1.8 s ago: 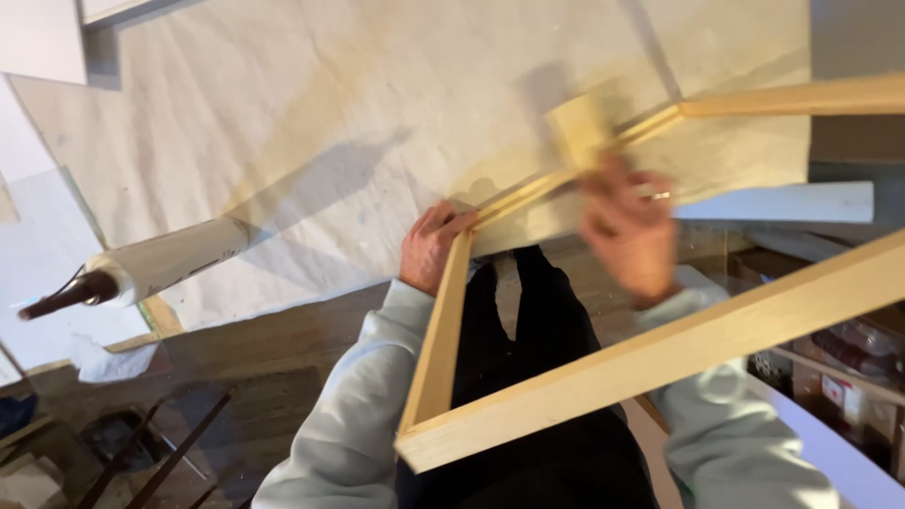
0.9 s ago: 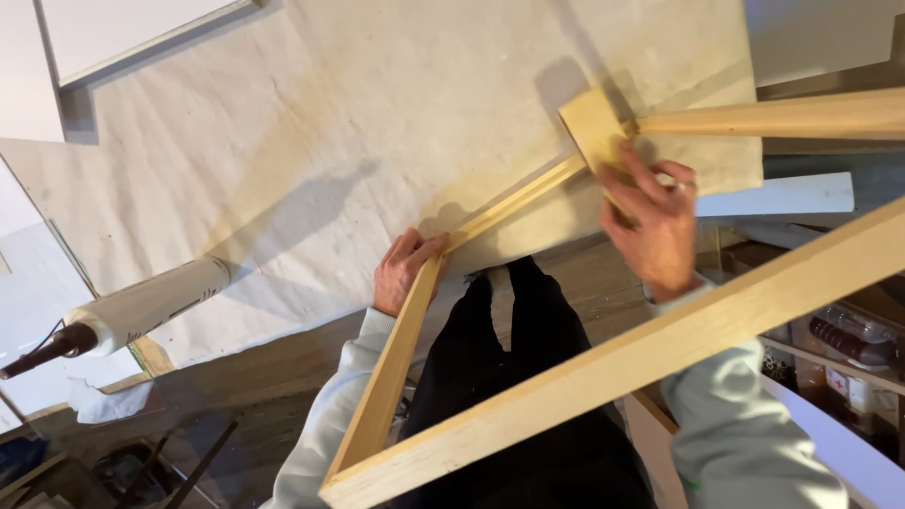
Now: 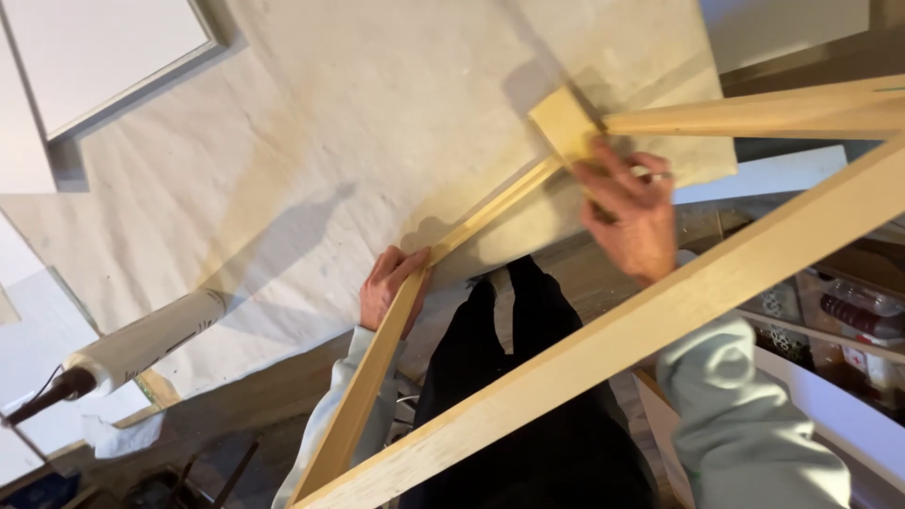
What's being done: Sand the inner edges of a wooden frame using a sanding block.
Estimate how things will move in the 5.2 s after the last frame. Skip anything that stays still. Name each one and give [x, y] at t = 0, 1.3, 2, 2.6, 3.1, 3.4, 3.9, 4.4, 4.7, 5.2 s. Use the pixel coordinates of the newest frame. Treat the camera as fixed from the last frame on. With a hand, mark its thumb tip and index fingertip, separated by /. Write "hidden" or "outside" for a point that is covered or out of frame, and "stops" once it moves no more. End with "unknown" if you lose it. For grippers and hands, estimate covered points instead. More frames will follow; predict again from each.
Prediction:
light wooden frame: [512, 197] [496, 207] [501, 201] [500, 200] [506, 198] [508, 197] [496, 205] [469, 224] [464, 228] [486, 210]
yellow sanding block: [577, 144] [538, 185] [550, 181] [539, 176] [552, 144] [553, 143] [552, 181] [495, 198] [503, 207] [427, 264]
left hand: [426, 272]/[427, 252] [427, 274]/[427, 252] [426, 275]/[424, 253] [424, 273]/[424, 251] [425, 272]/[424, 252] [425, 275]/[423, 253] [416, 280]/[412, 260] [416, 282]/[406, 269] [412, 295]/[394, 274] [408, 300]/[392, 279]
right hand: [598, 202]/[585, 175] [572, 230]/[558, 208] [573, 237]/[559, 211] [572, 223]/[554, 203] [577, 202]/[569, 171] [575, 201]/[566, 176] [567, 246]/[553, 220] [522, 258]/[506, 226] [514, 259]/[500, 238] [462, 311]/[448, 291]

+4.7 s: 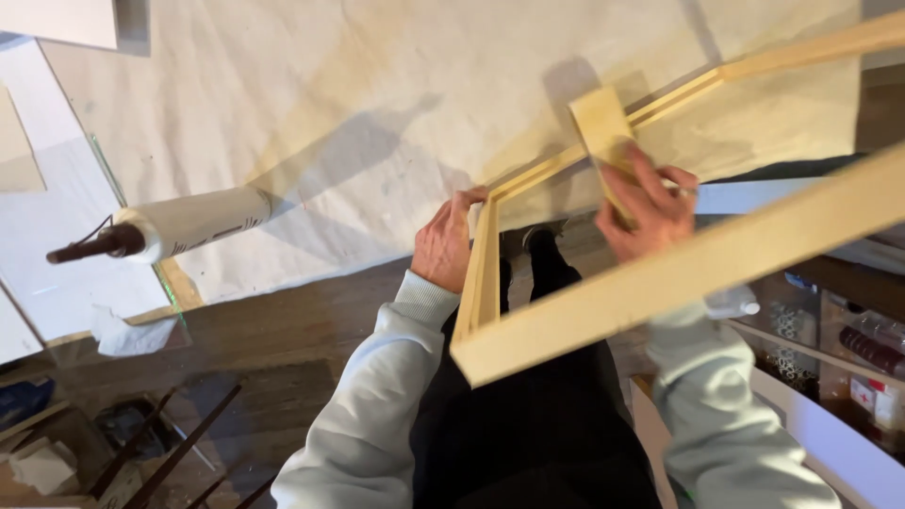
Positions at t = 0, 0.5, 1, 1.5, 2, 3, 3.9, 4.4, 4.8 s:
light wooden frame: [566, 158] [604, 137] [596, 132] [591, 130] [587, 134] [609, 123] [617, 128] [584, 144] [626, 120]
yellow sanding block: [611, 144] [514, 194] [534, 165] [508, 157] [545, 165] [575, 175] [669, 81] [631, 126] [690, 87]
left hand: [491, 224]/[478, 198] [488, 227]/[479, 200] [469, 178]/[457, 142] [469, 171]/[460, 137] [470, 172]/[457, 137] [481, 173]/[465, 142] stops
right hand: [607, 205]/[601, 176] [540, 251]/[534, 224] [536, 225]/[527, 196] [507, 215]/[501, 182] [543, 224]/[540, 194] [589, 236]/[581, 207] [668, 149]/[670, 114] [654, 181]/[646, 154] [713, 146]/[711, 114]

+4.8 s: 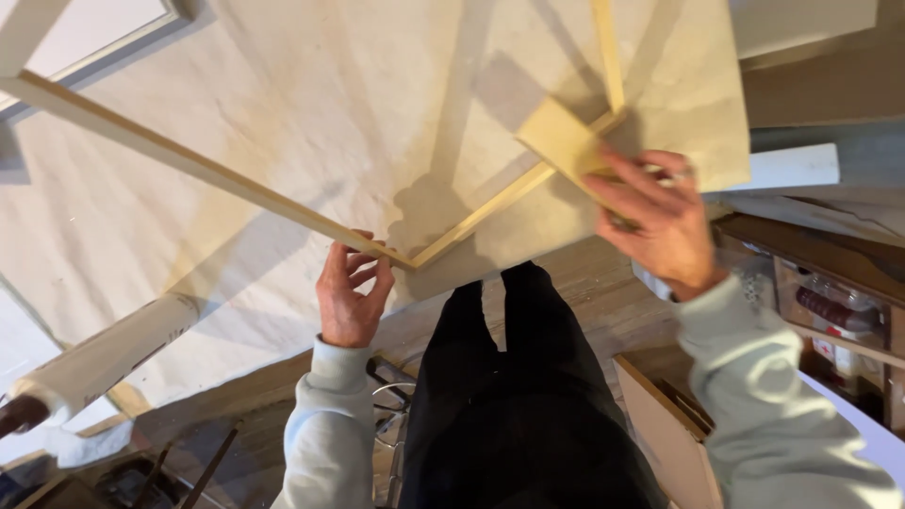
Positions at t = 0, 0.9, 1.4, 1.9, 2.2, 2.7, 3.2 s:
yellow sanding block: [573, 151] [587, 151] [583, 126] [562, 170] [551, 175] [585, 156] [675, 235]
right hand: [605, 204]/[594, 179] [616, 206]/[608, 180] [609, 174]/[597, 152] [597, 226]/[585, 200] [583, 230]/[570, 206] [587, 227]/[580, 198] [647, 278]/[662, 263]

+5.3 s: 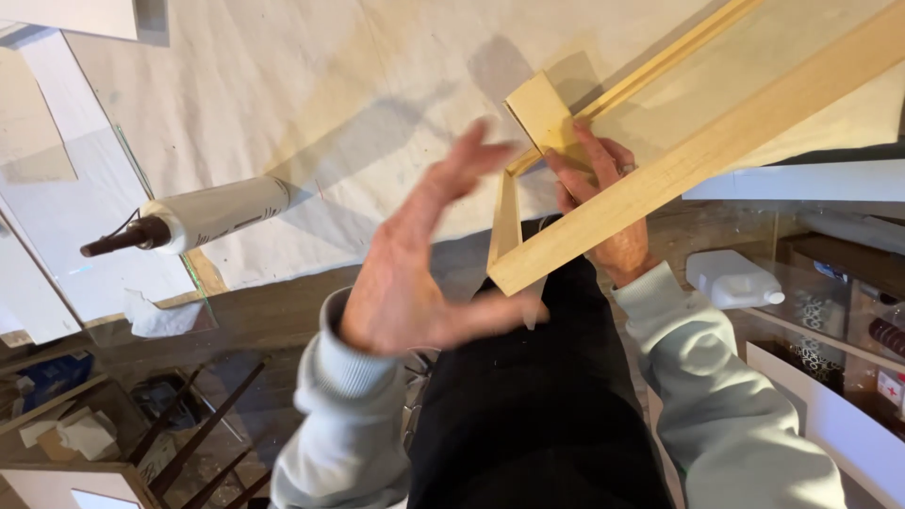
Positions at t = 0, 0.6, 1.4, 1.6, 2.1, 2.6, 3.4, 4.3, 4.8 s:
light wooden frame: [651, 71] [628, 89] [642, 71] [636, 82] [642, 76] [651, 67] [649, 65] [659, 63] [675, 52]
yellow sanding block: [552, 127] [576, 135] [542, 155] [523, 159] [541, 127] [573, 125] [537, 158] [564, 143] [609, 76]
left hand: [540, 298]/[496, 148] [508, 196]/[499, 173] [508, 196]/[499, 174] [506, 198]/[499, 174] [507, 199]/[500, 174] [507, 197]/[498, 175] [508, 196]/[499, 175] [511, 200]/[503, 172] [513, 184]/[518, 160]
right hand: [563, 193]/[557, 150] [582, 199]/[566, 164] [560, 214]/[546, 185] [558, 208]/[543, 178] [566, 194]/[552, 166] [569, 200]/[556, 179] [567, 216]/[550, 185] [595, 194]/[585, 161] [675, 130]/[668, 96]

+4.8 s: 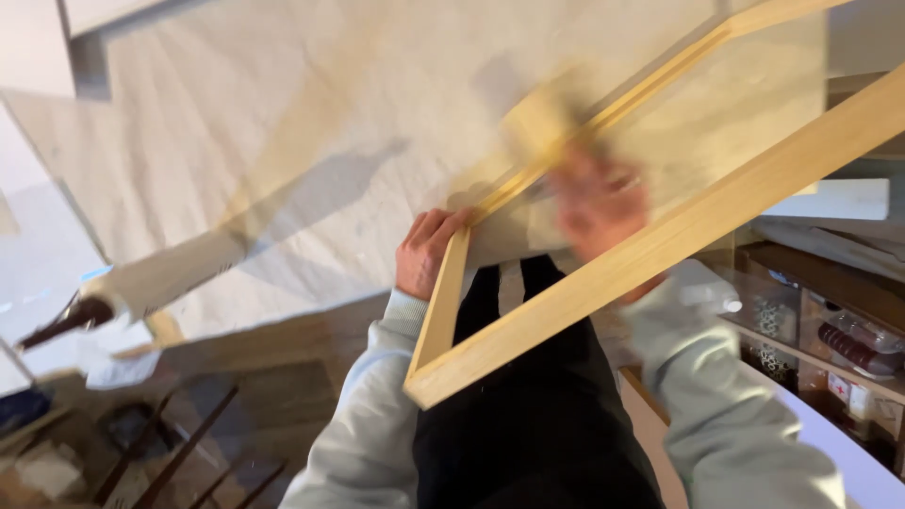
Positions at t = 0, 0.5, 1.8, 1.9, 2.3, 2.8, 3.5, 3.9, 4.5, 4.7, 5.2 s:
light wooden frame: [611, 113] [566, 147] [604, 124] [594, 132] [589, 133] [590, 131] [601, 124] [592, 127] [591, 130] [594, 124] [599, 126]
yellow sanding block: [552, 134] [609, 131] [705, 62] [649, 72] [658, 106] [650, 71] [702, 67] [664, 62] [668, 60] [689, 43] [702, 61]
right hand: [615, 184]/[606, 155] [611, 208]/[598, 183] [695, 143]/[685, 118] [690, 141]/[678, 109] [687, 152]/[675, 122] [694, 131]/[685, 100] [716, 137]/[705, 110] [709, 125]/[699, 90] [702, 118]/[703, 82] [711, 126]/[705, 94] [707, 137]/[695, 110]

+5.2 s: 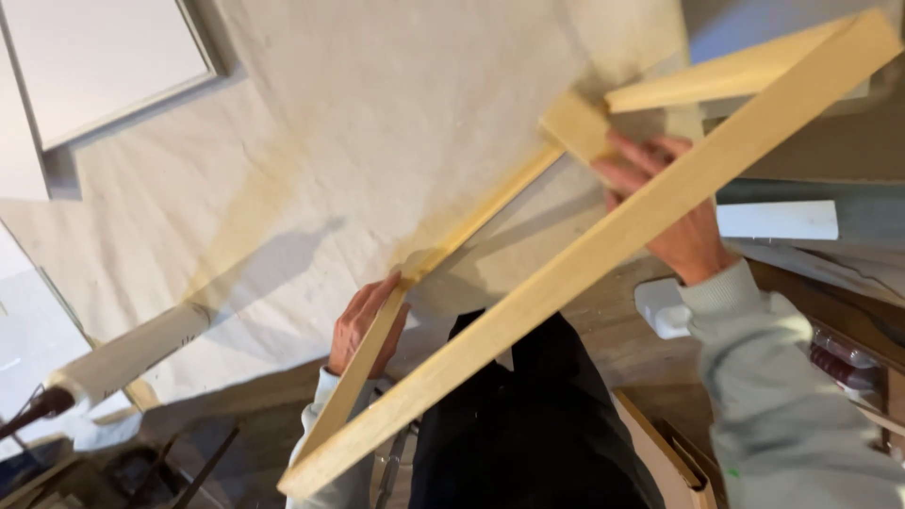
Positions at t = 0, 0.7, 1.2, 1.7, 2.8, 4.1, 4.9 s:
light wooden frame: [506, 192] [503, 190] [498, 191] [499, 184] [499, 190] [477, 202] [482, 189]
yellow sanding block: [585, 134] [563, 141] [552, 122] [570, 120] [569, 142] [517, 174] [433, 209]
left hand: [405, 307]/[397, 275] [392, 296]/[381, 288] [384, 290]/[373, 279] [381, 289]/[374, 278] [382, 288]/[371, 276] [376, 284]/[365, 266] [377, 284]/[363, 259]
right hand: [601, 199]/[585, 177] [602, 182]/[586, 158] [591, 176]/[573, 153] [586, 188]/[570, 163] [587, 203]/[570, 180] [534, 241]/[521, 231] [467, 266]/[450, 246]

